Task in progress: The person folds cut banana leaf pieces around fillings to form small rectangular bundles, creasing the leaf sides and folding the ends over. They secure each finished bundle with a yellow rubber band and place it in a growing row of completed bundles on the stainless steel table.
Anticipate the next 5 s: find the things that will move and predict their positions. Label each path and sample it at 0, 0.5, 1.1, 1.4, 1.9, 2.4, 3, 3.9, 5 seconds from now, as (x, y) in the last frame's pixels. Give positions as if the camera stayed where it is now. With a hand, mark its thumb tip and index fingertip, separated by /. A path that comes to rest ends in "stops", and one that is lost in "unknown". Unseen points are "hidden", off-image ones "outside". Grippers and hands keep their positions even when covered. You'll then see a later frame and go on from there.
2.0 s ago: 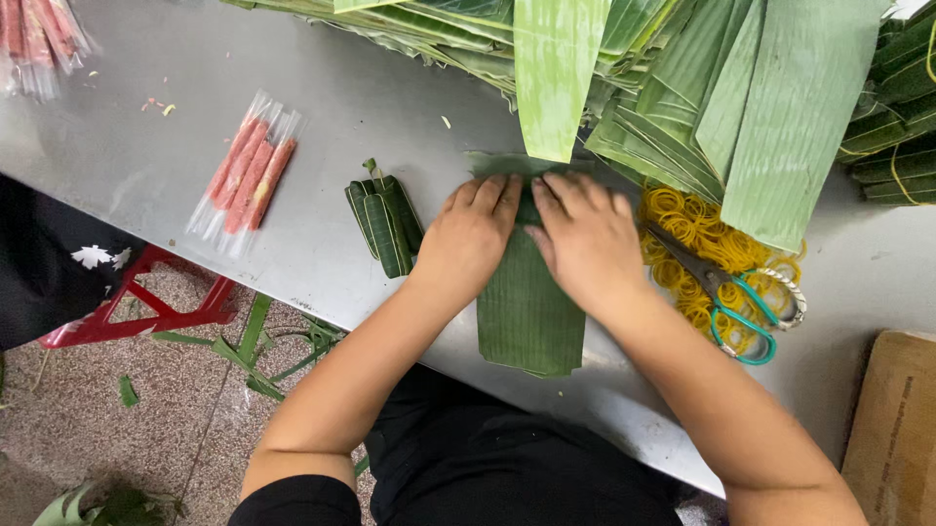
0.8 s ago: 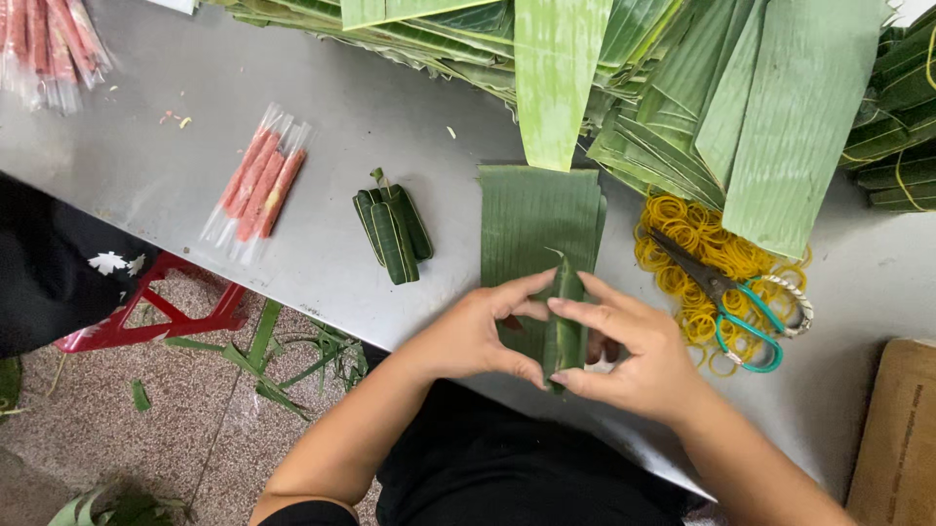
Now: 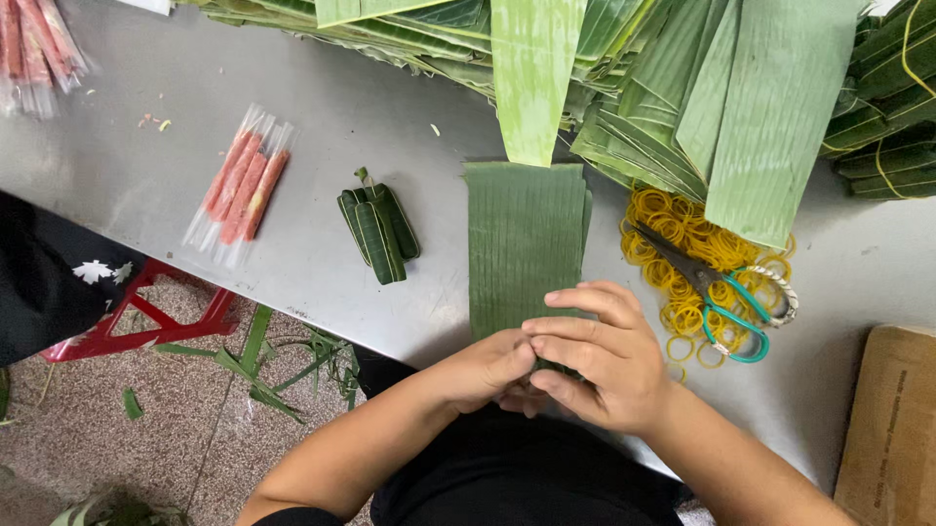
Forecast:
rolled banana leaf bundle: (538, 365) (568, 369) (562, 341) (558, 340) (555, 338) (557, 340) (561, 343) (520, 294) (542, 307)
yellow rubber band: hidden hidden hidden hidden hidden hidden (600, 307) (527, 338) (527, 300)
left hand: (523, 340)/(564, 369) (534, 418)/(586, 328) (563, 397)/(555, 286) (553, 396)/(556, 282) (552, 392)/(547, 281) (551, 395)/(549, 283) (555, 412)/(557, 283) (511, 351)/(500, 245) (547, 360)/(527, 254)
right hand: (531, 374)/(538, 344) (590, 337)/(581, 327) (655, 378)/(667, 350) (679, 387)/(680, 370) (706, 279)/(717, 276) (669, 379)/(663, 347) (619, 320)/(624, 307) (549, 366)/(550, 363) (548, 353)/(540, 304)

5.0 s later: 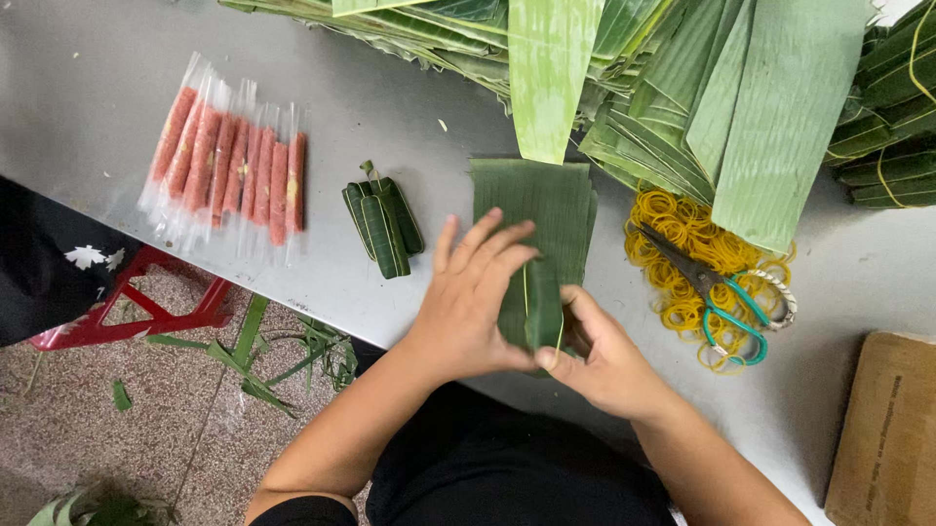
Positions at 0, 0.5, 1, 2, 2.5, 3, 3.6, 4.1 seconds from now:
rolled banana leaf bundle: (541, 307) (422, 320) (336, 220) hidden hidden (321, 235) stops
pale green banana leaf strip: (550, 76) (550, 76) (554, 74) (254, 96) (201, 135) (170, 394) (500, 334) (550, 351)
large banana leaf sheet: hidden hidden hidden (566, 69) (575, 52) (553, 49) (526, 44) (526, 44)
left hand: (544, 359)/(528, 253) (428, 368)/(411, 266) (369, 248)/(332, 200) (302, 167)/(352, 134) (305, 181)/(328, 178) (101, 385)/(157, 363) (474, 272)/(510, 273) (548, 365)/(540, 356)
right hand: (546, 353)/(539, 303) (534, 281)/(522, 283) (559, 143)/(542, 143) (429, 241)/(412, 241) (520, 140)/(482, 113) unknown

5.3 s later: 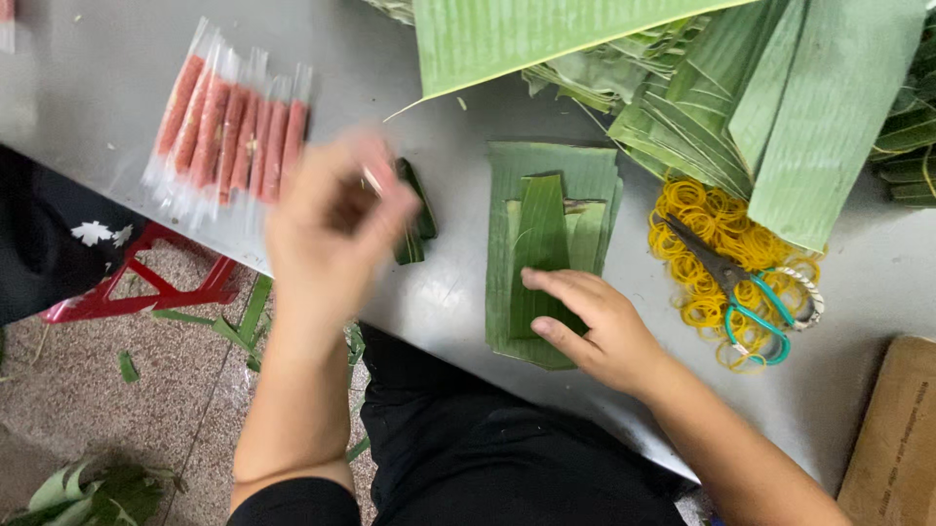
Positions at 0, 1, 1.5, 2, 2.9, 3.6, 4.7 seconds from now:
dark banana leaf wrapper: (553, 256) (553, 256) (553, 256) (553, 256) (543, 250) (540, 274) (536, 227)
pale green banana leaf strip: (541, 251) (538, 251) (539, 248) (542, 224) (526, 291) hidden hidden
plastic-wrapped pink meat stick: (376, 175) (539, 294) hidden hidden hidden hidden hidden
left hand: (405, 203)/(379, 167) (522, 340)/(528, 301) (523, 305)/(524, 282) (528, 259)/(529, 237) (504, 345)/(511, 321) (524, 309)/(523, 280) (518, 247)/(514, 214)
right hand: (537, 327)/(531, 275) (569, 344)/(564, 303) (560, 310)/(556, 280) (563, 268)/(555, 238) (553, 364)/(546, 291) (547, 309)/(546, 272) (554, 249)/(547, 216)

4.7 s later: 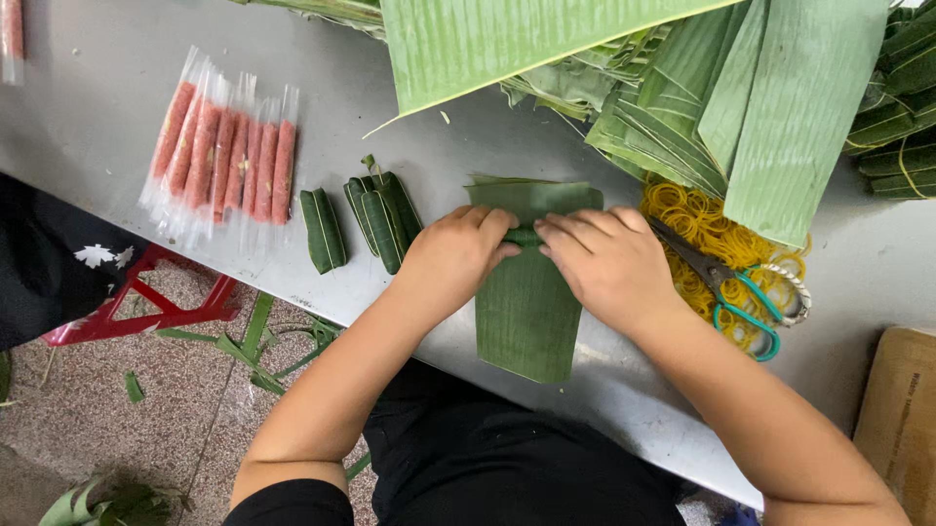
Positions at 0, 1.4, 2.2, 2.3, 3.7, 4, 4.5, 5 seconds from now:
dark banana leaf wrapper: (525, 234) (551, 323) (572, 356) (550, 370) (559, 339) (560, 328) (568, 363) (543, 310)
yellow rubber band: hidden hidden hidden hidden hidden hidden (599, 299) (540, 306)
left hand: (513, 253)/(507, 222) (529, 380)/(537, 256) (546, 354)/(581, 323) (542, 349)/(591, 331) (561, 395)/(545, 280) (555, 388)/(546, 269) (546, 416)/(563, 285) (541, 360)/(565, 265)
right hand: (548, 254)/(539, 222) (557, 377)/(558, 287) (557, 368)/(557, 354) (552, 365)/(555, 346) (685, 222)/(696, 215) (703, 228)/(707, 225) (620, 298)/(607, 309) (550, 371)/(561, 367)

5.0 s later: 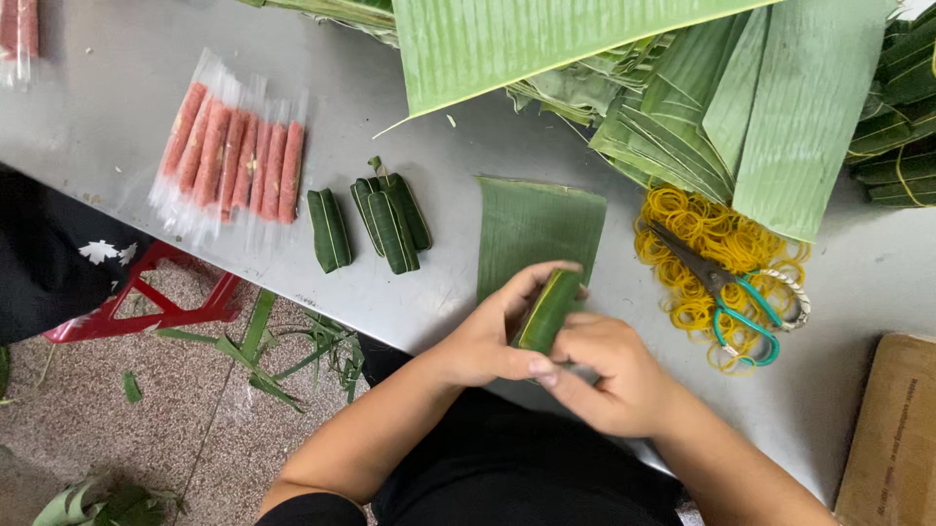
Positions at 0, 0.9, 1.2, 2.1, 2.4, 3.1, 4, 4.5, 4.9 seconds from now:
dark banana leaf wrapper: (546, 313) (542, 322) (532, 348) (341, 243) (335, 231) stops
large banana leaf sheet: (526, 38) (526, 38) (526, 38) (568, 60) (561, 128) (566, 112) (514, 146) (432, 156) (568, 210)
yellow rubber band: (541, 310) (527, 325) (552, 380) hidden hidden hidden hidden hidden hidden
left hand: (542, 363)/(566, 269) (567, 370)/(530, 266) (542, 417)/(549, 287) (407, 253)/(355, 181) (424, 198)/(443, 177) (211, 171)/(237, 137) (392, 222)/(396, 199) (361, 241)/(385, 220) (511, 311)/(524, 288)
right hand: (551, 374)/(562, 371) (554, 371)/(532, 325) (558, 347)/(535, 296) (528, 139)/(521, 161) (527, 294)/(513, 287) (679, 304)/(646, 326) (602, 255)/(592, 292) (541, 306)/(528, 298) (584, 297)/(584, 249)

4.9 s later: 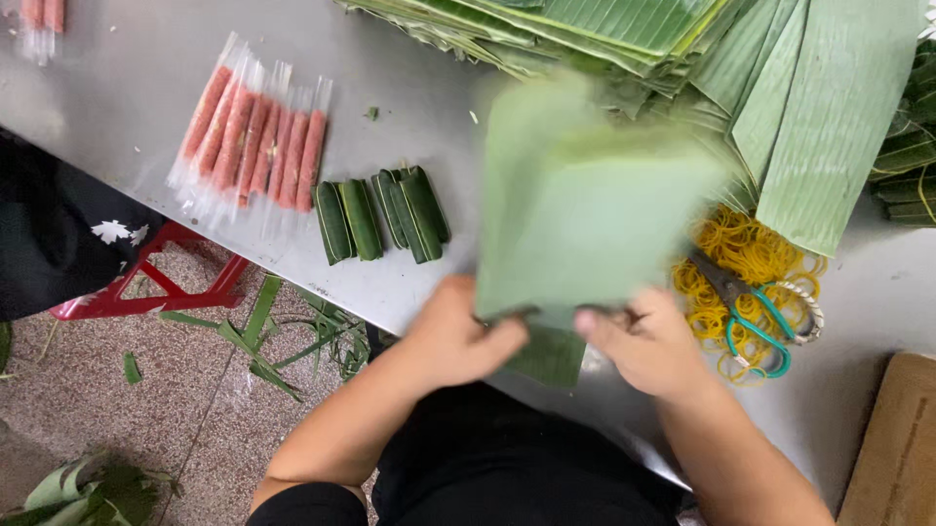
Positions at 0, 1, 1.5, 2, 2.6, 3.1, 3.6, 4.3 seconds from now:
large banana leaf sheet: (585, 212) (850, 234) (791, 111) (875, 78) stops
large banana leaf sheet: (622, 22) (622, 22) (622, 22) (609, 82) (596, 145) (769, 68) outside outside
torn banana leaf strip with yellowed tip: hidden hidden hidden hidden hidden (159, 213) (392, 235) (422, 242)
left hand: (520, 310)/(534, 288) (425, 361)/(392, 363) (440, 336)/(438, 306) (530, 329)/(540, 308) (415, 181)/(440, 162) (172, 193)/(191, 184) (400, 222)/(401, 204) (379, 207)/(410, 220)
right hand: (593, 300)/(595, 253) (860, 147)/(845, 129) (811, 18)/(839, 2) outside (774, 191)/(801, 133) outside outside (811, 253)/(819, 231)

